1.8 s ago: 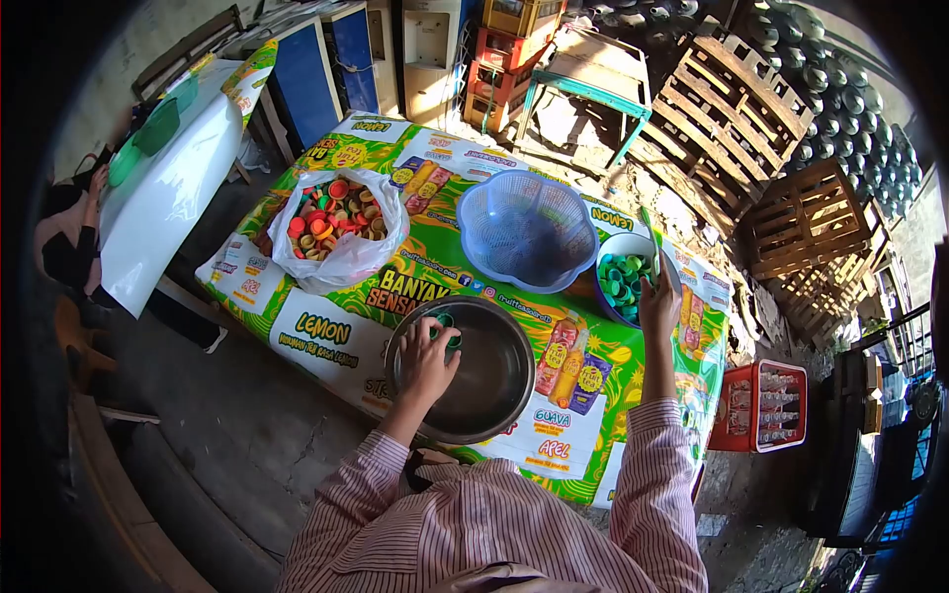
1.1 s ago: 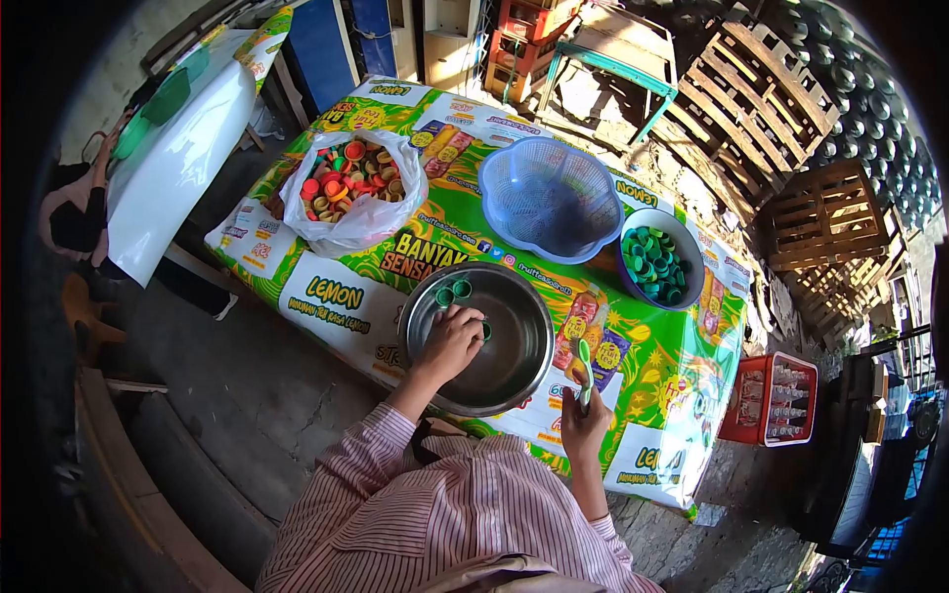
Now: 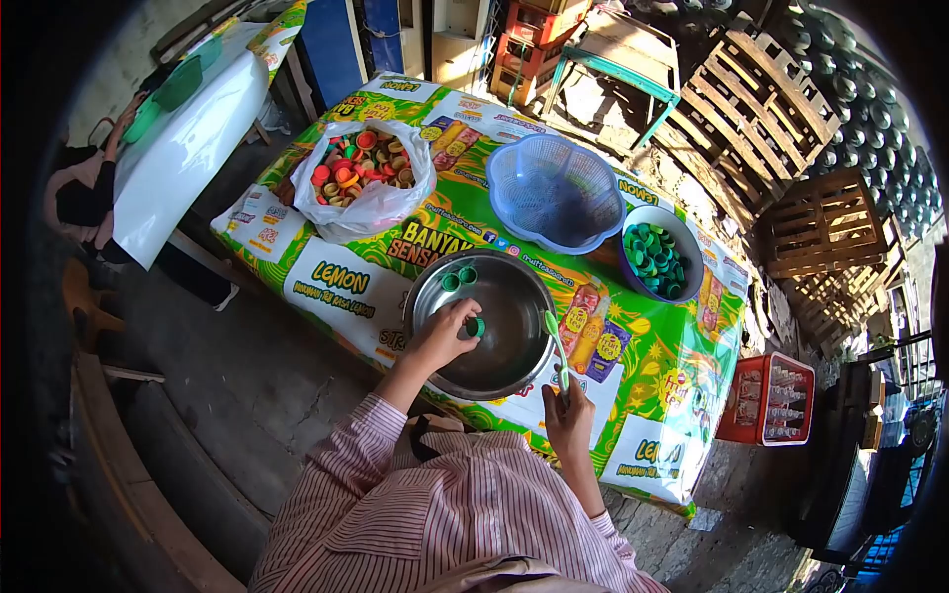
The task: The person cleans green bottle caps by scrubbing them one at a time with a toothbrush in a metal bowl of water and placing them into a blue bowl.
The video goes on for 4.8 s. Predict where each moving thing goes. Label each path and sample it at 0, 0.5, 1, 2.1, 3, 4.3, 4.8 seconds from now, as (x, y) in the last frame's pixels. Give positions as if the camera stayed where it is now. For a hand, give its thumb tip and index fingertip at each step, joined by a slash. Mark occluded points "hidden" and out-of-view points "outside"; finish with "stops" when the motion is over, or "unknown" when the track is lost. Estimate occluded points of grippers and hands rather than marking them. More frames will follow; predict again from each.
green and white toothbrush: (559, 350) (497, 342) (502, 337) (503, 334) (494, 336) (512, 338) (494, 345)
left hand: (476, 341)/(479, 309) (475, 345)/(470, 323) (478, 342)/(474, 309) (463, 332)/(450, 266) (464, 316)/(479, 304) (466, 306)/(476, 322) (469, 304)/(476, 330)
right hand: (551, 390)/(558, 368) (520, 387)/(514, 356) (523, 378)/(521, 345) (515, 380)/(518, 347) (514, 388)/(514, 352) (521, 391)/(522, 355) (523, 390)/(518, 354)

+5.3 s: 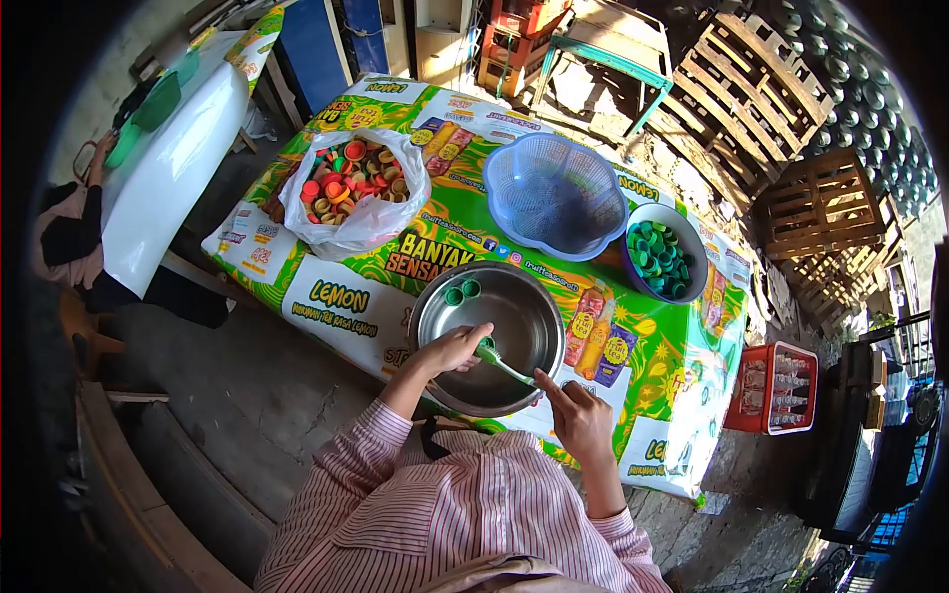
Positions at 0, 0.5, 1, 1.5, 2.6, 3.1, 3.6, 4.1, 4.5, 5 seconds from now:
green and white toothbrush: (507, 369) (543, 350) (549, 345) (540, 345) (570, 366) (575, 369) (568, 376) (567, 379) (545, 351) (512, 358)
green bottle cap: (483, 347) (481, 333) (493, 350) (526, 369) hidden hidden hidden hidden hidden hidden
green bottle cap: (470, 289) (470, 289) (470, 289) (470, 289) (470, 289) (493, 319) (495, 332) (492, 338) stops
left hand: (490, 324)/(491, 349) (501, 331)/(485, 329) (503, 360)/(497, 337) (530, 383)/(523, 361) (462, 330)/(461, 319) (493, 328)/(491, 321) (500, 339)/(494, 322) (503, 345)/(495, 312) (495, 351)/(481, 307) (496, 352)/(459, 282)
right hand: (554, 398)/(539, 371) (579, 381)/(575, 357) (583, 376)/(580, 353) (534, 381)/(532, 368) (575, 393)/(581, 376) (577, 398)/(582, 382) (572, 402)/(576, 387) (569, 407)/(575, 391) (561, 394)/(566, 367) (546, 392)/(539, 364)

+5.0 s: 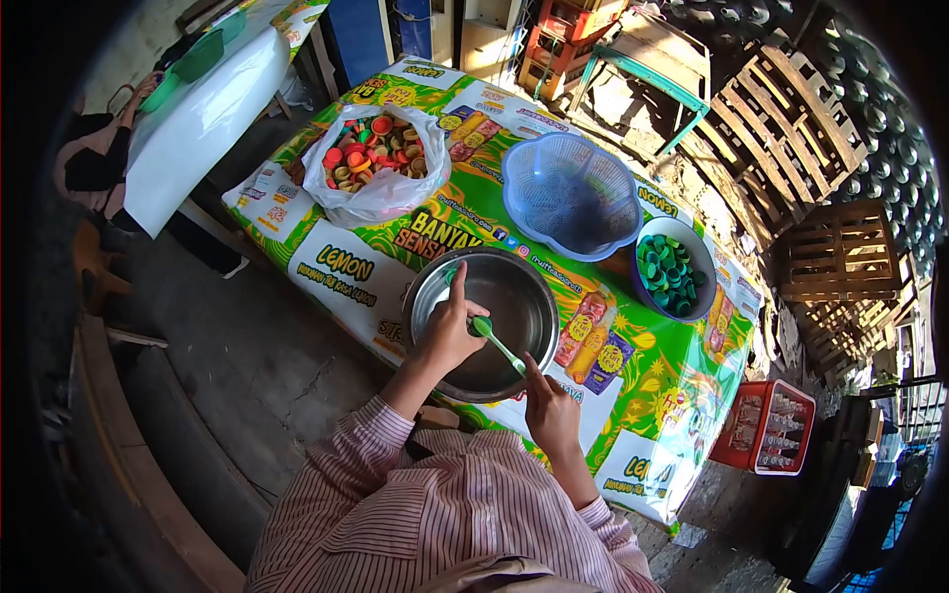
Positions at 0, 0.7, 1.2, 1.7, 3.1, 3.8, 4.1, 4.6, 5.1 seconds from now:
green and white toothbrush: (501, 345) (530, 344) (515, 350) (513, 347) (516, 347) (501, 348) (506, 346) (537, 333) (528, 341)
green bottle cap: (477, 326) (497, 325) (494, 324) (483, 325) (487, 330) (475, 332) (476, 327) (470, 314) (478, 333)
left hand: (487, 337)/(460, 261) (493, 336)/(498, 307) (485, 323)/(496, 313) (476, 336)/(481, 310) (477, 328)/(487, 318) (464, 311)/(485, 333) (466, 309)/(481, 334) (475, 325)/(469, 305) (477, 344)/(482, 320)
right hand: (530, 386)/(527, 356) (547, 390)/(549, 362) (537, 395)/(539, 367) (534, 394)/(537, 366) (534, 393)/(538, 364) (521, 396)/(524, 364) (528, 392)/(532, 362) (558, 382)/(563, 352) (551, 383)/(557, 357)

